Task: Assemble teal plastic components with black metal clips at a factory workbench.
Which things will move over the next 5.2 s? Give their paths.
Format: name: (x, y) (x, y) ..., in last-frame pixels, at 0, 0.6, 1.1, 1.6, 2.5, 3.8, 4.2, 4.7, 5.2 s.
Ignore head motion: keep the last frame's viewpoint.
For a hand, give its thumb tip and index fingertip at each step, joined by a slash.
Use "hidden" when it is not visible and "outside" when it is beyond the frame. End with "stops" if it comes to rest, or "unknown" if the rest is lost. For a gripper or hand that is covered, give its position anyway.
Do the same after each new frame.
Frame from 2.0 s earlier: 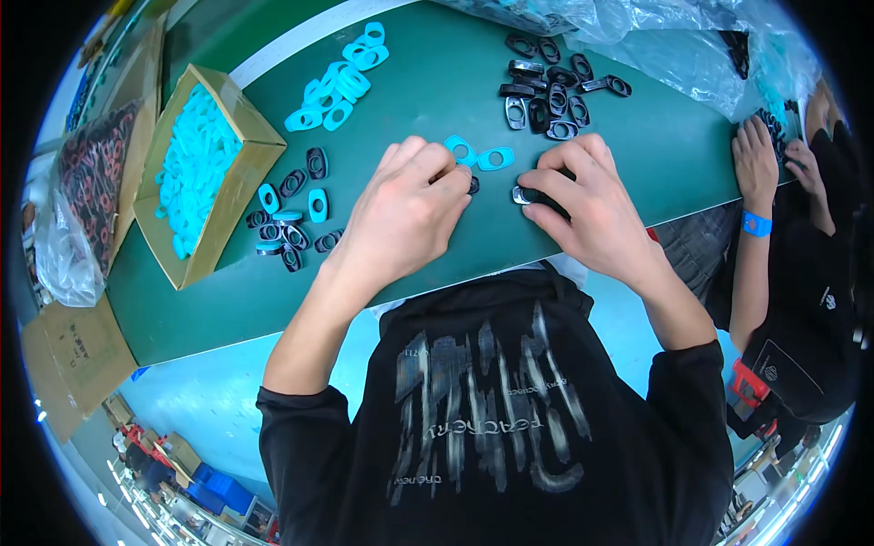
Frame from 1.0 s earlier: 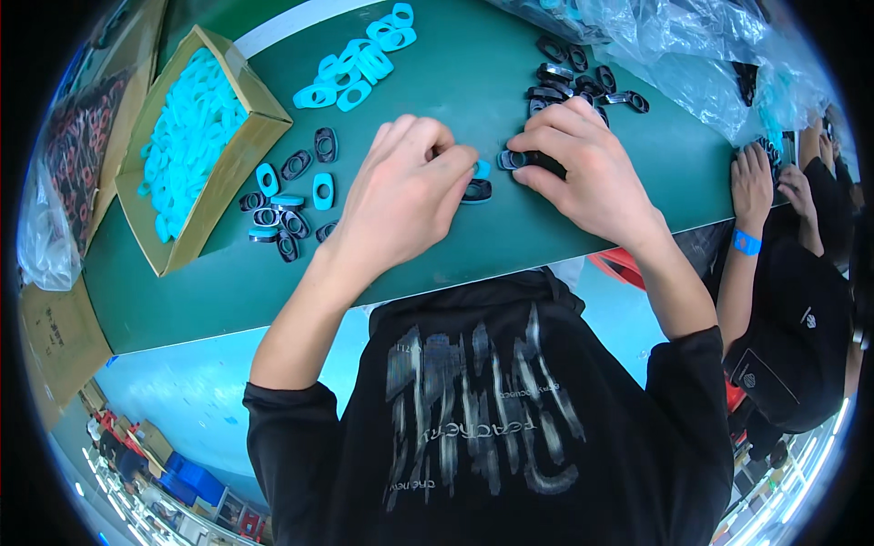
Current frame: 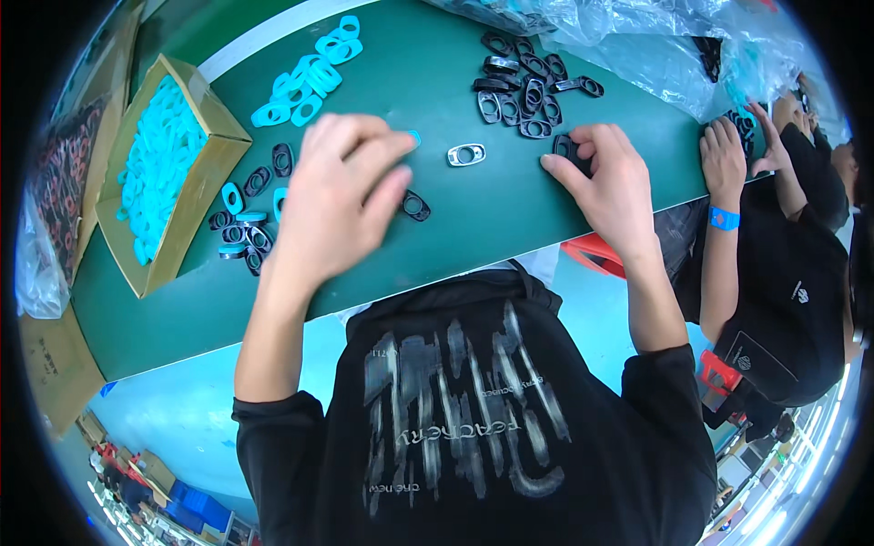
black metal clip: (466, 154) (466, 154) (466, 154) (464, 163) (408, 166) hidden hidden hidden hidden
black metal clip: (567, 150) (484, 144) (402, 146) (405, 140) (330, 160) hidden hidden hidden hidden
black metal clip: hidden hidden hidden hidden hidden hidden (508, 154) (476, 175) (478, 171)
teal oval plastic piece: hidden hidden hidden hidden hidden hidden hidden (366, 151) (392, 190)
left hand: (402, 186)/(410, 155) (434, 234)/(439, 192) (404, 161)/(396, 132) (408, 156)/(396, 138) (334, 208)/(320, 137) (415, 181)/(380, 106) (300, 199)/(295, 156) (364, 164)/(357, 149) (389, 222)/(387, 193)
right hand: (557, 161)/(571, 136) (454, 204)/(422, 154) (483, 176)/(467, 138) (472, 177)/(465, 152) (399, 187)/(404, 160) (508, 91)/(486, 56) (499, 78)/(483, 53) (466, 195)/(449, 161) (488, 179)/(476, 157)

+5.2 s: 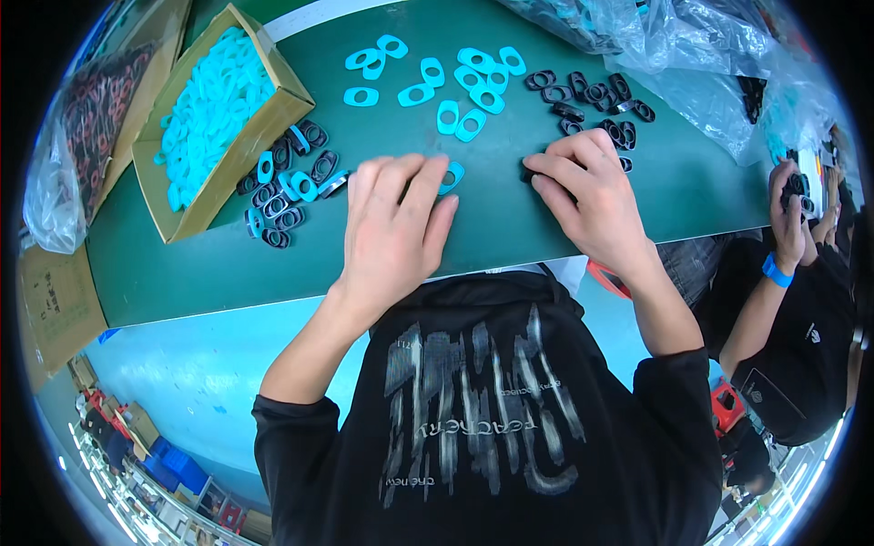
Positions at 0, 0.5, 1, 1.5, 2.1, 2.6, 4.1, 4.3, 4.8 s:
black metal clip: (531, 173) (456, 198) (472, 203) (476, 201) (466, 206) (469, 205) stops
black metal clip: hidden (565, 160) (563, 163) (498, 146) (535, 181) (529, 182) (498, 151) stops
teal oval plastic piece: (470, 124) (470, 124) (470, 124) (466, 129) (496, 150) (496, 150) hidden hidden hidden
left hand: (441, 207)/(446, 178) (455, 223)/(456, 177) (471, 218)/(464, 193) (471, 217)/(461, 202) (460, 223)/(453, 209) (460, 220)/(460, 197) (467, 223)/(469, 196) stops
right hand: (541, 182)/(534, 159) (472, 198)/(466, 180) (562, 178)/(551, 152) (497, 154)/(478, 115) (532, 193)/(522, 160) (538, 205)/(527, 168) (514, 164)/(495, 138) stops

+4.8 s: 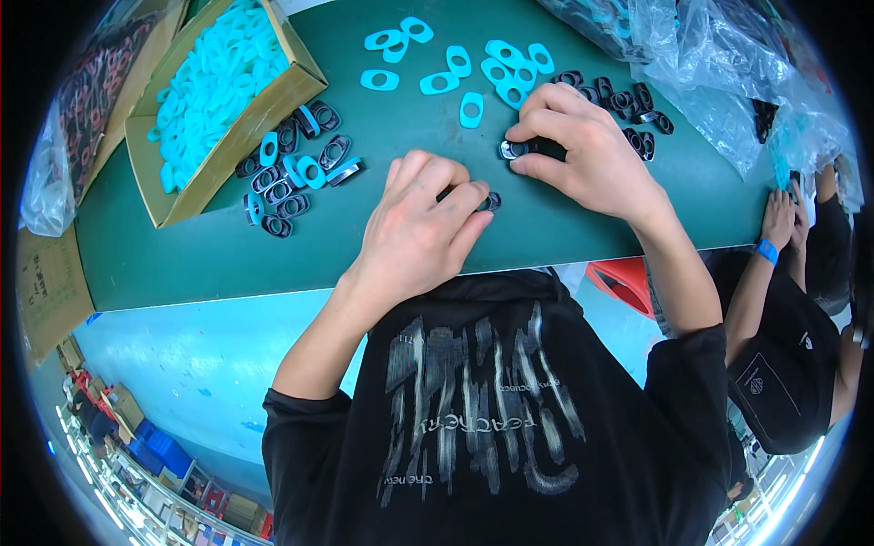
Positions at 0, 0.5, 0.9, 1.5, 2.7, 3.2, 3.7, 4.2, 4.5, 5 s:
black metal clip: (488, 202) (489, 203) (397, 175) hidden hidden hidden hidden hidden hidden hidden
black metal clip: (519, 149) (519, 151) (476, 171) (447, 182) hidden hidden hidden hidden hidden hidden
black metal clip: hidden hidden hidden hidden (512, 165) (482, 166) (464, 167) hidden hidden hidden
black metal clip: hidden hidden hidden hidden hidden hidden hidden (563, 180) (563, 203) (556, 196)
teal oval plastic piece: hidden hidden hidden hidden (511, 96) (511, 96) (511, 96) (518, 101) (502, 143) (496, 177)
left hand: (477, 219)/(483, 193) (480, 220)/(484, 194) (395, 193)/(392, 170) (413, 184)/(415, 136) (418, 185)/(426, 157) (434, 183)/(440, 152) (439, 187)/(447, 159) (492, 109)/(511, 93) (478, 162)/(492, 149) (438, 190)/(452, 161)
right hand: (525, 165)/(520, 138) (527, 165)/(522, 138) (474, 182)/(479, 154) (582, 88)/(573, 67) (521, 179)/(518, 151) (495, 181)/(491, 156) (544, 174)/(546, 125) (575, 192)/(570, 167) (557, 219)/(555, 200) (552, 209)/(546, 183)

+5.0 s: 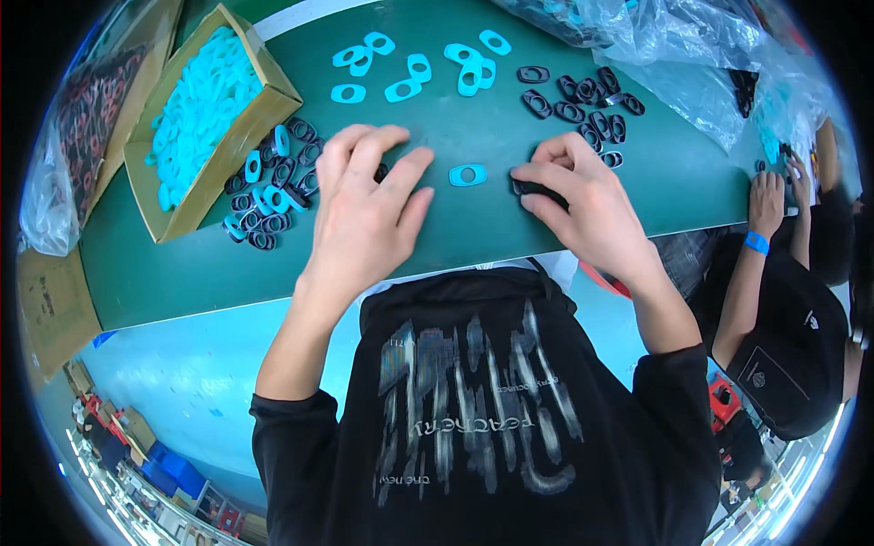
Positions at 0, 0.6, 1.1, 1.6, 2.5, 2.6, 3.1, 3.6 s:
black metal clip: (530, 188) (474, 177) hidden hidden hidden hidden hidden hidden
teal oval plastic piece: (403, 90) (403, 90) (403, 90) (411, 87) (472, 182) (470, 182) hidden hidden
black metal clip: hidden hidden hidden hidden (501, 179) (483, 181) (481, 188) (487, 190)
black metal clip: (535, 104) (535, 104) (535, 104) (484, 123) (510, 127) stops
left hand: (414, 193)/(423, 163) (391, 189)/(393, 166) (470, 200)/(486, 149) (407, 104)/(400, 86) (450, 202)/(464, 167) (446, 202)/(450, 169) (415, 197)/(411, 175) (431, 196)/(429, 177)
right hand: (527, 202)/(518, 176) (480, 194)/(466, 168) (506, 168)/(503, 136) (514, 148)/(510, 127) (498, 193)/(496, 165) (486, 196)/(481, 169) (485, 203)/(479, 174) (488, 206)/(489, 178)

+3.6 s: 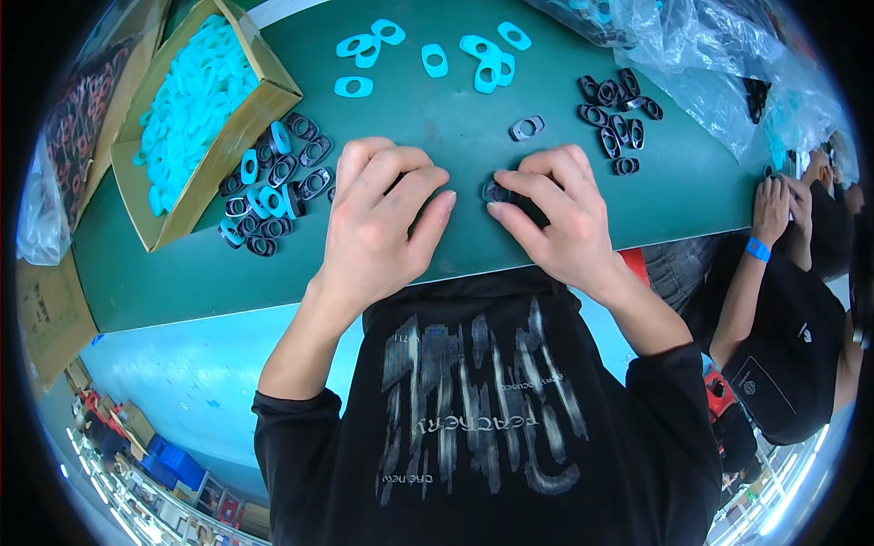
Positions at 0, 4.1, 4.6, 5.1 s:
black metal clip: (500, 192) (522, 161) (520, 166) (459, 181)
right hand: (500, 209)/(503, 180) (522, 174)/(519, 157) (519, 185)/(526, 158) (484, 189)/(477, 158)

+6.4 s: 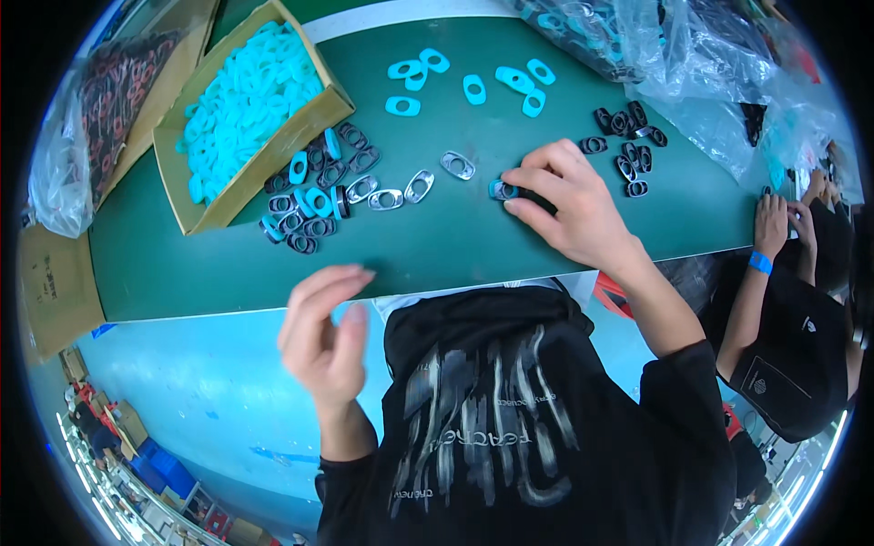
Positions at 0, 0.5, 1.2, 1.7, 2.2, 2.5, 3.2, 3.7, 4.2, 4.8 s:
black metal clip: hidden hidden hidden hidden (543, 172) (561, 156) (572, 151) (562, 179) (546, 188) (555, 193)
left hand: (349, 310)/(345, 286) (452, 202)/(466, 181) (483, 216)/(501, 185) (486, 198)/(494, 169) (444, 183)/(448, 163) (412, 123)/(405, 79) (401, 72)/(396, 51) (460, 108)/(466, 93) (455, 111)/(447, 91) (490, 224)/(509, 189)
right hand: (513, 207)/(508, 178) (510, 205)/(508, 176) (503, 215)/(506, 192) (555, 170)/(558, 142) (546, 186)/(545, 164) (558, 168)/(563, 147) (566, 162)/(576, 138) (541, 188)/(559, 156) (565, 206)/(559, 177) (558, 210)/(558, 179)

